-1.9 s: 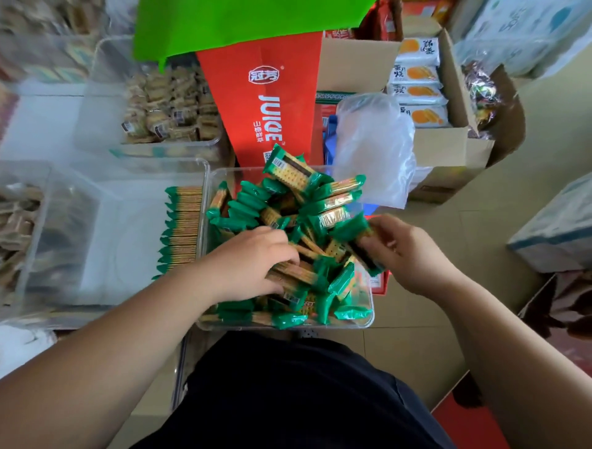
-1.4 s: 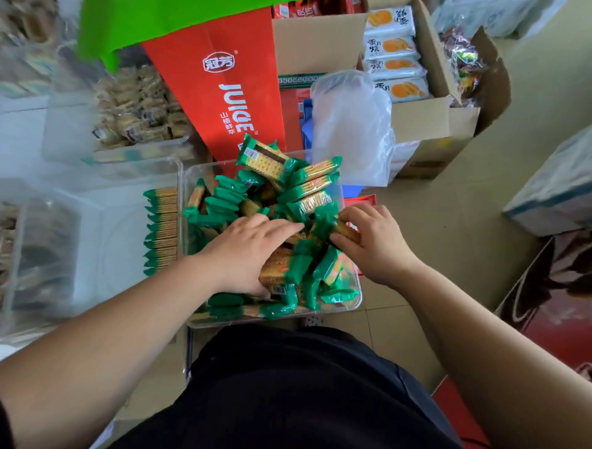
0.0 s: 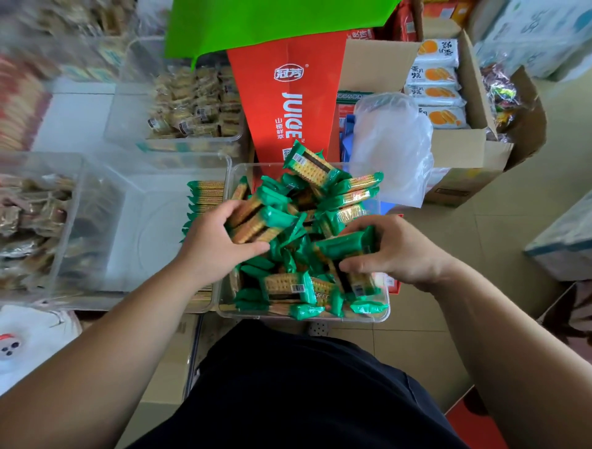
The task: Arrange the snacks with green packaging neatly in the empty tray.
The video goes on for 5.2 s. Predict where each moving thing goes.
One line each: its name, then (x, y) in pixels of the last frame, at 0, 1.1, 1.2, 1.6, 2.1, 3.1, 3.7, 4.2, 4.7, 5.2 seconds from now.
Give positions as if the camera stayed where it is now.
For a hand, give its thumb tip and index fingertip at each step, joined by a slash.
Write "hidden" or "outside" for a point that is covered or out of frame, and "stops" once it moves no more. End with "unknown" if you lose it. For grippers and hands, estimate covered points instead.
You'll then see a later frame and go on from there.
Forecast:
bunch of green cracker packets: (259, 218) (150, 262) (154, 266) (154, 274) (153, 281) stops
bunch of green cracker packets: (352, 259) (254, 232) (225, 215) (144, 216) (154, 245) (145, 245) (153, 250) (156, 256) stops
left hand: (269, 247)/(252, 205) (134, 273)/(148, 256) (142, 279)/(156, 256) (150, 289)/(157, 261) (153, 286)/(146, 249) (133, 255)/(144, 240) (142, 269)/(143, 260) (156, 253)/(160, 247) (164, 250)/(170, 250) (171, 241)/(178, 245)
right hand: (341, 268)/(342, 243) (246, 239)/(260, 216) (220, 223)/(233, 203) (136, 225)/(158, 208) (152, 254)/(161, 232) (147, 253)/(152, 234) (167, 238)/(164, 231) (171, 239)/(165, 238) (277, 248)/(271, 215) (282, 205)/(296, 200)

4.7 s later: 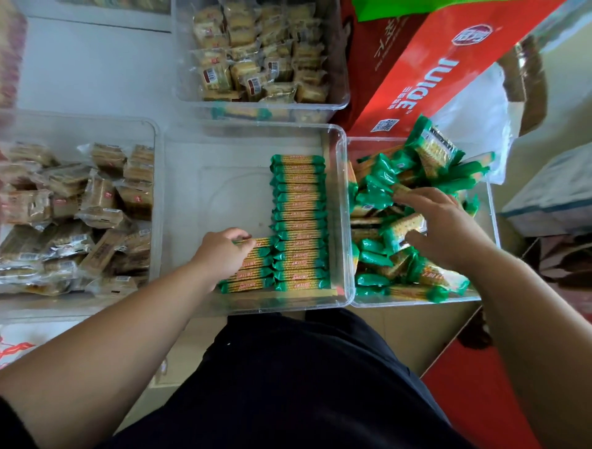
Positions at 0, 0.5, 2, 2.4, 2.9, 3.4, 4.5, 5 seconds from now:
bunch of green cracker packets: hidden hidden (428, 172) (424, 181) (474, 216) (491, 239) (475, 176) (489, 189)
bunch of green cracker packets: hidden hidden (469, 168) (472, 164) (540, 210) (533, 243) (514, 212) (519, 222)
left hand: (252, 238)/(251, 236) (262, 227)/(264, 231) (419, 175)/(423, 150) (396, 189)/(410, 170) (456, 228)/(457, 213) (492, 274)/(480, 255) (475, 201)/(457, 172) (489, 211)/(473, 182)
right hand: (408, 235)/(394, 198) (418, 190)/(428, 183) (467, 189)/(467, 147) (470, 185)/(475, 167) (516, 219)/(522, 202) (517, 241)/(519, 230) (510, 205)/(497, 196) (514, 215)/(508, 204)

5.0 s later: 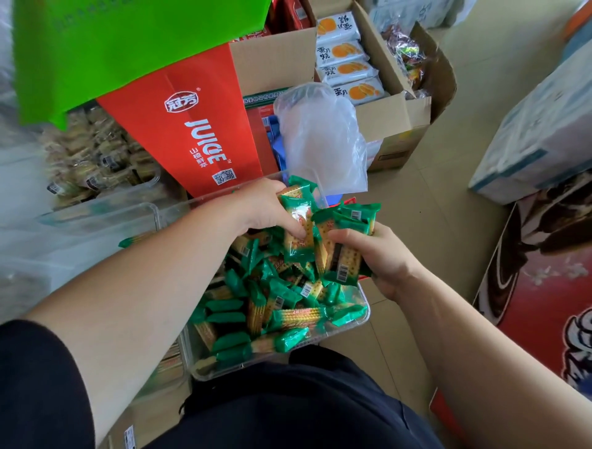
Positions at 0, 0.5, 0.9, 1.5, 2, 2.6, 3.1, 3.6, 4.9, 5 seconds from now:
bunch of green cracker packets: (298, 218) (264, 236) (148, 256) outside (99, 305) (118, 312) stops
bunch of green cracker packets: (342, 241) (316, 248) (196, 286) (15, 326) (104, 293) (83, 290) (66, 277) (93, 283) stops
left hand: (310, 238)/(299, 210) (275, 253)/(267, 214) (172, 270)/(172, 247) outside/(31, 299) (100, 318)/(103, 290) (107, 305)/(119, 288) (103, 308)/(99, 300) (93, 282)/(77, 267) (99, 299)/(62, 280) (102, 292)/(81, 273)
right hand: (331, 236)/(329, 224) (304, 241)/(292, 226) (191, 282)/(181, 261) outside/(32, 307) (92, 302)/(119, 274) (59, 298)/(103, 272) (79, 292)/(67, 258) (114, 271)/(98, 265) (185, 239)/(204, 214) (216, 241)/(245, 219)

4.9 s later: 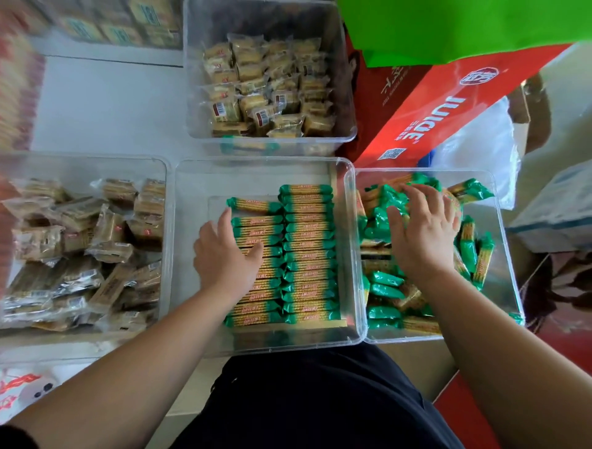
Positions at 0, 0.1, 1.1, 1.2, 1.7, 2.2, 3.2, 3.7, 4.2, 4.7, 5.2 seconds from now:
bunch of green cracker packets: (379, 215) (379, 215) (386, 214) (386, 215) (398, 185) (312, 214) (250, 201) (253, 198) (255, 196) (257, 196) (253, 190)
green cracker packet: hidden hidden hidden hidden hidden hidden hidden hidden hidden (265, 219) (272, 200)
left hand: (260, 237)/(226, 207) (275, 233)/(252, 207) (379, 236)/(389, 186) (380, 236)/(386, 192) (412, 220)/(391, 168) (280, 233)/(263, 196) (256, 221)/(233, 199) (240, 194)/(240, 199) (237, 192)/(238, 192) (242, 190)/(241, 194) (234, 189)/(238, 195)
right hand: (391, 208)/(403, 189) (401, 218)/(422, 205) (438, 254)/(455, 224) (440, 254)/(454, 225) (424, 231)/(429, 183) (314, 250)/(321, 186) (262, 218)/(254, 183) (274, 222)/(270, 199) (280, 223)/(279, 209) (277, 219)/(272, 209) (277, 211)/(281, 197)

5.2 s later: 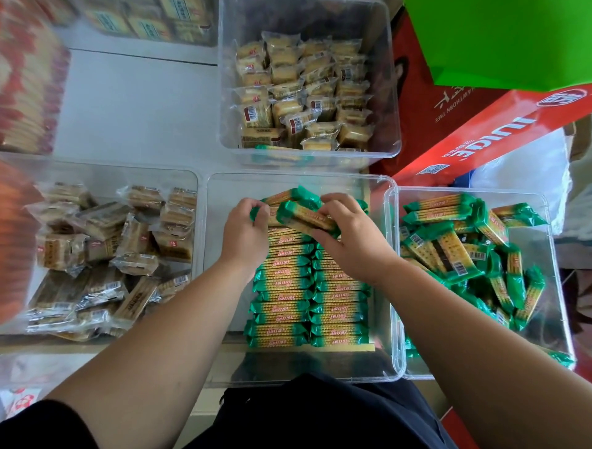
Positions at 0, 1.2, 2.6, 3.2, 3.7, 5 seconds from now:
bunch of green cracker packets: (285, 204) (282, 214) (280, 204) (279, 207) (286, 208) (288, 215)
green cracker packet: (307, 218) (302, 251) (296, 224) (295, 233) (305, 233) (343, 212)
left hand: (266, 202)/(270, 209) (273, 208)/(264, 209) (262, 190)/(261, 201) (285, 191)/(265, 203) (290, 193)/(263, 203) (280, 259)/(251, 260)
right hand: (313, 230)/(316, 215) (304, 267)/(309, 255) (309, 235)/(315, 233) (297, 239)/(302, 226) (306, 245)/(311, 233) (361, 221)/(366, 213)

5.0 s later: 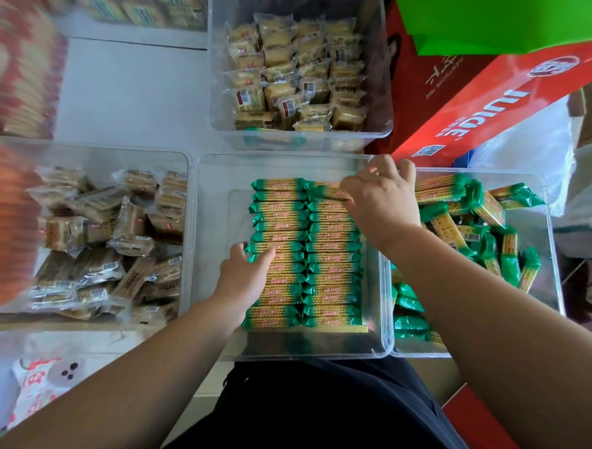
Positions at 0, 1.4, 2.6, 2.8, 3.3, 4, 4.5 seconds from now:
green cracker packet: (333, 193) hidden (346, 208) stops
pair of green cracker packets: (448, 230) (448, 230) (430, 275) (423, 276) (473, 256) (443, 206) (478, 246)
green cracker packet: hidden hidden (456, 330) (470, 309) (493, 286) (464, 234) (485, 262)
green cracker packet: hidden hidden hidden hidden hidden (519, 295) (504, 278)
left hand: (272, 241)/(246, 243) (389, 216)/(371, 189) (416, 277)/(423, 264) (411, 278)/(419, 245) (501, 293)/(481, 259) (461, 241)/(443, 207) (521, 302)/(458, 243)
right hand: (352, 202)/(357, 194) (453, 248)/(489, 212) (460, 340)/(463, 303) (475, 321)/(481, 292) (493, 291)/(517, 265) (523, 304)/(524, 276) (499, 275)/(514, 232)

